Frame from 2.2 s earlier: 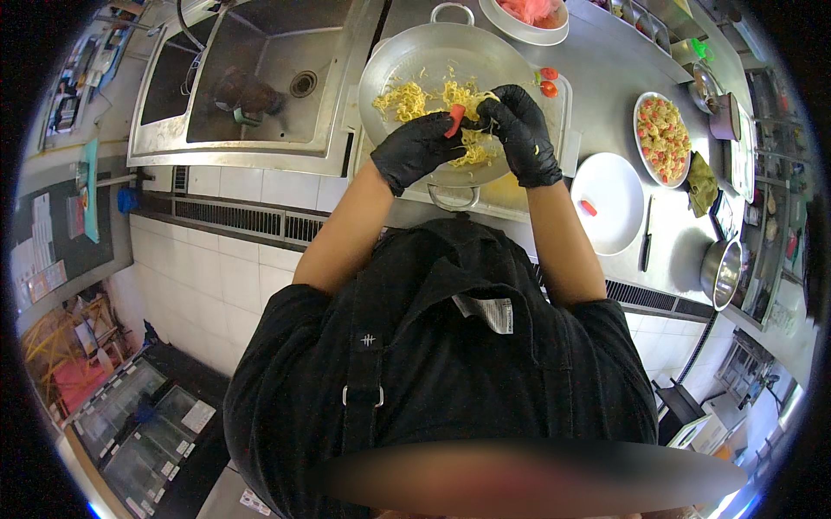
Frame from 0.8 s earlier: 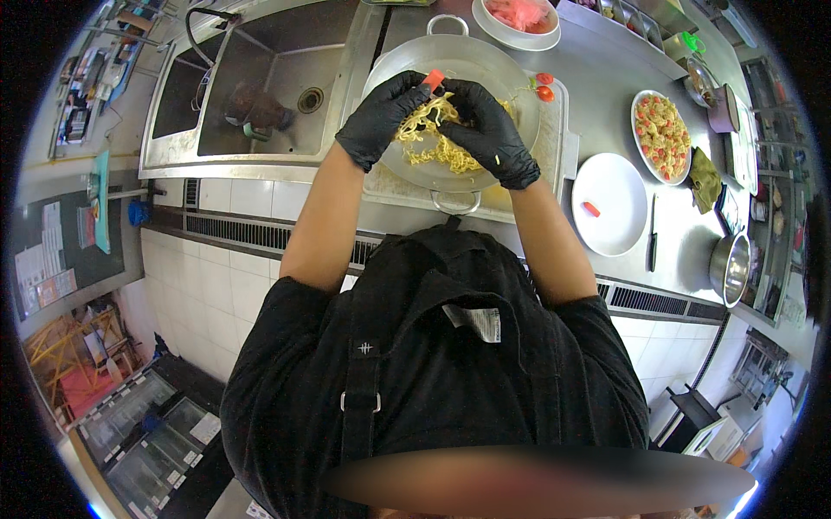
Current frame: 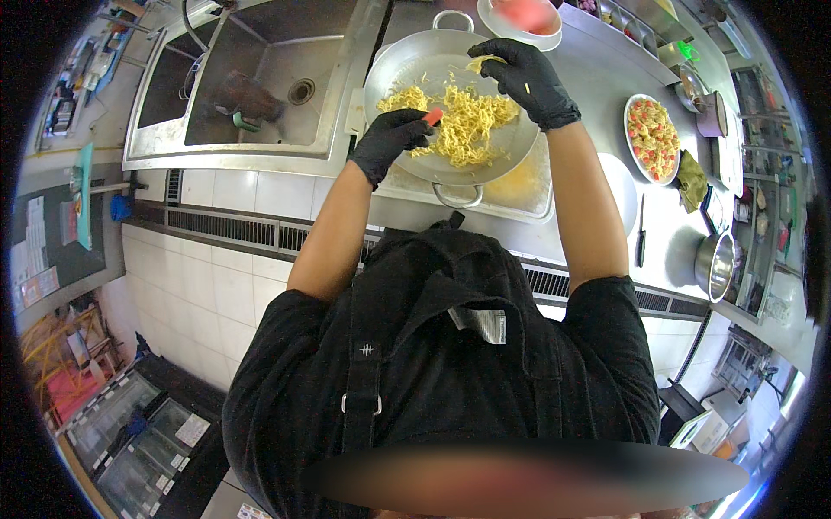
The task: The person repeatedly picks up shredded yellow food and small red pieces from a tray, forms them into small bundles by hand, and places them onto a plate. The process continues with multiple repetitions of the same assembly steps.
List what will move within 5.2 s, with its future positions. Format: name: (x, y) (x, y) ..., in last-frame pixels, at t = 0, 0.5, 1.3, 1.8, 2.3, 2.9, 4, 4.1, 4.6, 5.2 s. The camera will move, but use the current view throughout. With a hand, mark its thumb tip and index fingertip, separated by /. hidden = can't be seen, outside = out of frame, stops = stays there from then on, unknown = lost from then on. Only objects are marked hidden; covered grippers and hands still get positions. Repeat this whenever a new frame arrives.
red sausage piece: (432, 118) (460, 106) (455, 109) (448, 112) (441, 114) (442, 123) (464, 125) (464, 131) (466, 159) (474, 131)
bunch of yellow noodles: (478, 65) (457, 125) (466, 132) (455, 119) (472, 109) (451, 117) (459, 124) (464, 127) (474, 149) (466, 129)
left hand: (427, 126)/(431, 122) (445, 115)/(455, 113) (452, 120)/(447, 120) (461, 143)/(446, 136) (444, 128)/(447, 115) (453, 129)/(448, 109) (439, 123)/(457, 124) (449, 127)/(464, 129) (469, 143)/(472, 133) (457, 136)/(464, 119)
right hand: (483, 69)/(477, 59) (472, 151)/(471, 135) (486, 151)/(492, 140) (459, 127)/(459, 114) (482, 118)/(482, 104) (458, 129)/(456, 116) (476, 129)/(475, 116) (480, 130)/(478, 118) (482, 141)/(479, 135) (486, 138)/(479, 124)

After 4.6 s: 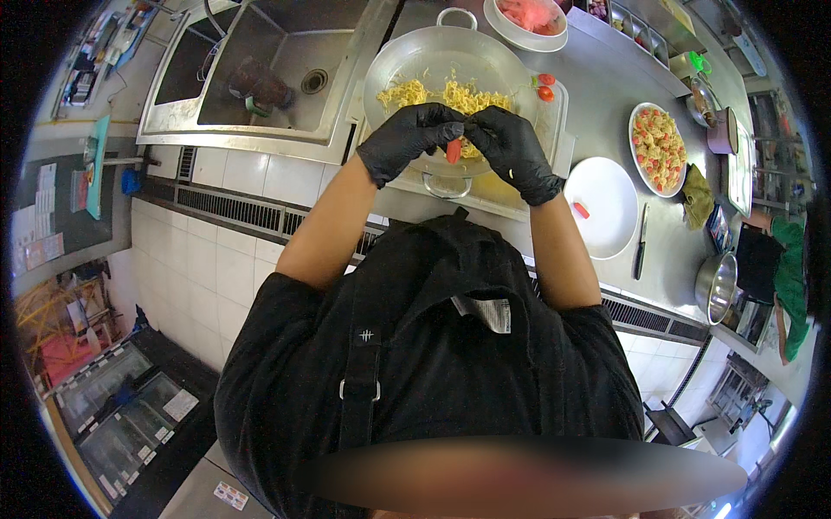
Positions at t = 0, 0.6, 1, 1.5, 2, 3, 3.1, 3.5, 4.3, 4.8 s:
red sausage piece: (453, 148) (463, 122) (450, 117) (447, 134) (460, 146) (459, 133) (456, 126) (446, 115) (445, 130) (455, 119)
bunch of yellow noodles: (462, 139) (455, 119) (450, 120) (462, 137) (461, 140) (451, 129) (447, 128) (459, 116) (455, 129) (451, 129)
left hand: (457, 132)/(462, 123) (445, 124)/(454, 109) (447, 120)/(438, 109) (451, 141)/(449, 128) (459, 152)/(458, 135) (460, 143)/(463, 109) (458, 141)/(461, 113) (449, 123)/(443, 111) (443, 125)/(449, 117) (441, 124)/(445, 113)
right hand: (469, 131)/(467, 126) (473, 128)/(469, 115) (455, 146)/(458, 132) (465, 150)/(462, 139) (474, 142)/(474, 128) (465, 140)/(463, 130) (465, 132)/(465, 121) (461, 131)/(465, 116) (465, 147)/(464, 127) (466, 148)/(466, 139)

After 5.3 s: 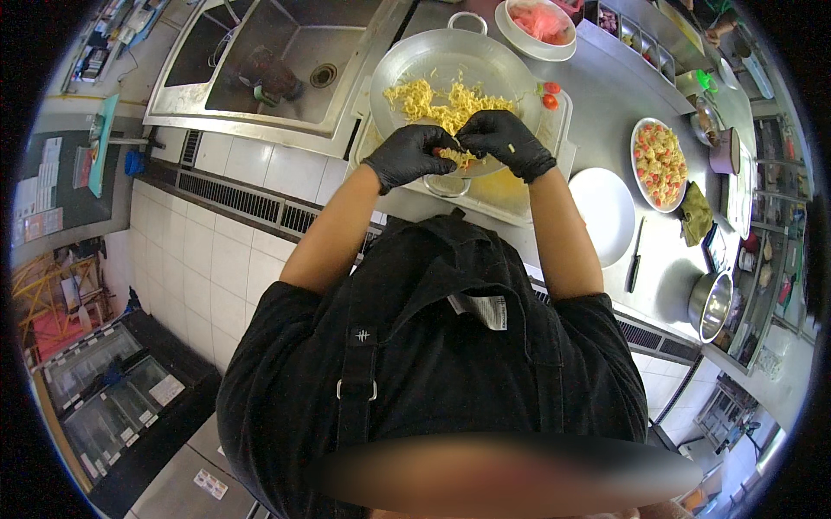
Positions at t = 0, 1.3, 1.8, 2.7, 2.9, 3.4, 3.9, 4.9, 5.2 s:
red sausage piece: (449, 154) (456, 121) (434, 117) (501, 184) (536, 200) hidden hidden hidden hidden
red sausage piece: (577, 219) (577, 219) (577, 219) (577, 219) (577, 219) (577, 219) (575, 222) (338, 177) (334, 135)
bunch of yellow noodles: (457, 157) (455, 131) (432, 126) (506, 182) (534, 196) hidden hidden hidden hidden
bunch of yellow noodles: hidden hidden hidden hidden hidden hidden hidden (429, 103) (482, 61)
left hand: (449, 165)/(455, 145) (441, 118)/(449, 118) (426, 118)/(430, 113) (500, 169)/(510, 167) (524, 192)/(533, 184) (523, 195)/(518, 188) (525, 205)/(529, 198) (348, 181)/(357, 178) (340, 144)/(354, 141)
right hand: (466, 140)/(466, 140) (465, 143)/(469, 133) (508, 110)/(508, 104) (517, 182)/(506, 169) (546, 204)/(541, 183) (654, 152)/(660, 152) (569, 225)/(573, 211) (443, 118)/(452, 103) (495, 47)/(502, 36)

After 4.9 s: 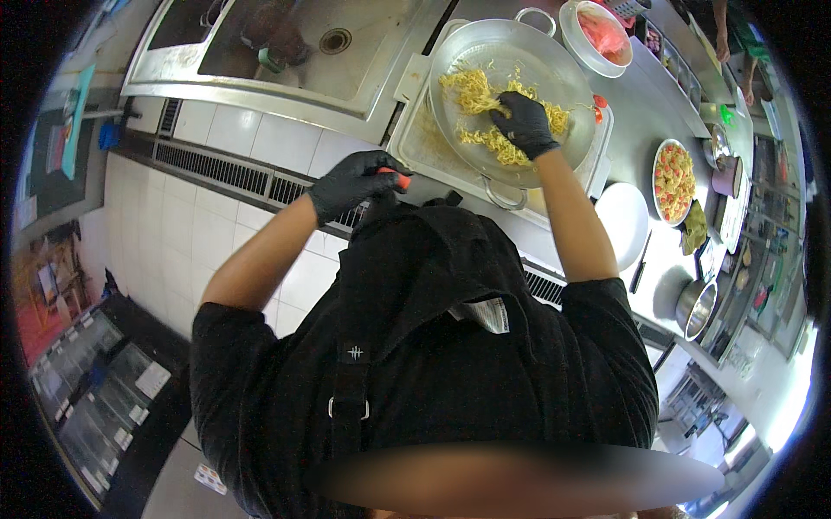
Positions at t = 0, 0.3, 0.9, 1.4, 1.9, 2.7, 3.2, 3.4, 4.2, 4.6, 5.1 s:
red sausage piece: (395, 178) (396, 128) (419, 147) (443, 184) (462, 178) (528, 127) (533, 130) (536, 131) (541, 100) (555, 93) (589, 139)
bunch of yellow noodles: (479, 95) (576, 82) (539, 124) (524, 99) (555, 71) (591, 65) (602, 23) (565, 90) (532, 101) (552, 111) (567, 136)
left hand: (399, 179)/(406, 175) (395, 137)/(408, 134) (417, 150)/(427, 150) (438, 185)/(446, 179) (454, 173)/(460, 161) (526, 127)/(527, 110) (501, 157)/(507, 145) (533, 122)/(538, 126) (526, 103)/(529, 90) (536, 92)/(547, 86) (561, 134)/(571, 120)
right hand: (493, 115)/(502, 99) (597, 76)/(600, 62) (536, 153)/(540, 149) (526, 112)/(530, 109) (571, 82)/(560, 75) (642, 48)/(621, 38) (639, 47)/(626, 38) (594, 87)/(582, 76) (548, 128)/(543, 124) (569, 157)/(562, 150) (598, 170)/(589, 161)

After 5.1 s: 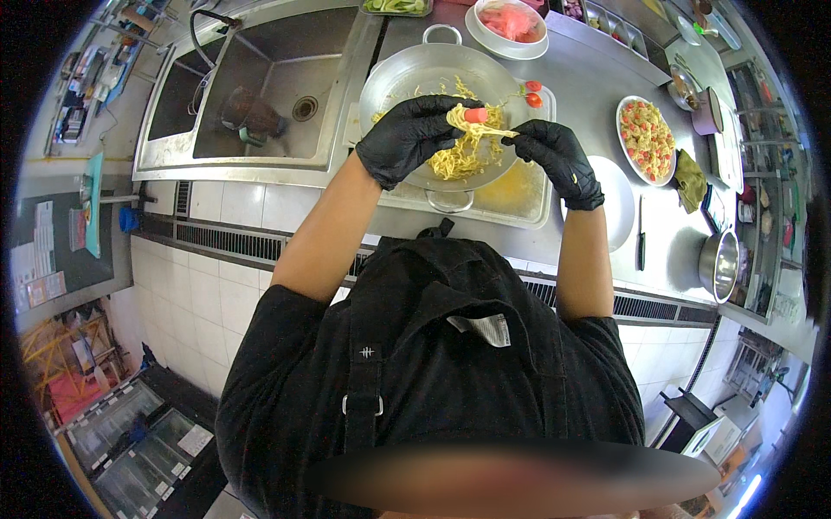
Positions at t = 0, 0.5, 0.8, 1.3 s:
red sausage piece: (470, 115) (473, 155) (462, 117) (468, 174)
bunch of yellow noodles: (470, 125) (473, 139) (456, 120) (461, 169)
left hand: (454, 123)/(466, 108) (460, 152)/(468, 134) (447, 126)/(450, 110) (451, 168)/(462, 154)
right hand: (517, 144)/(509, 140) (488, 126)/(493, 124) (468, 140)/(473, 142) (481, 167)/(479, 163)

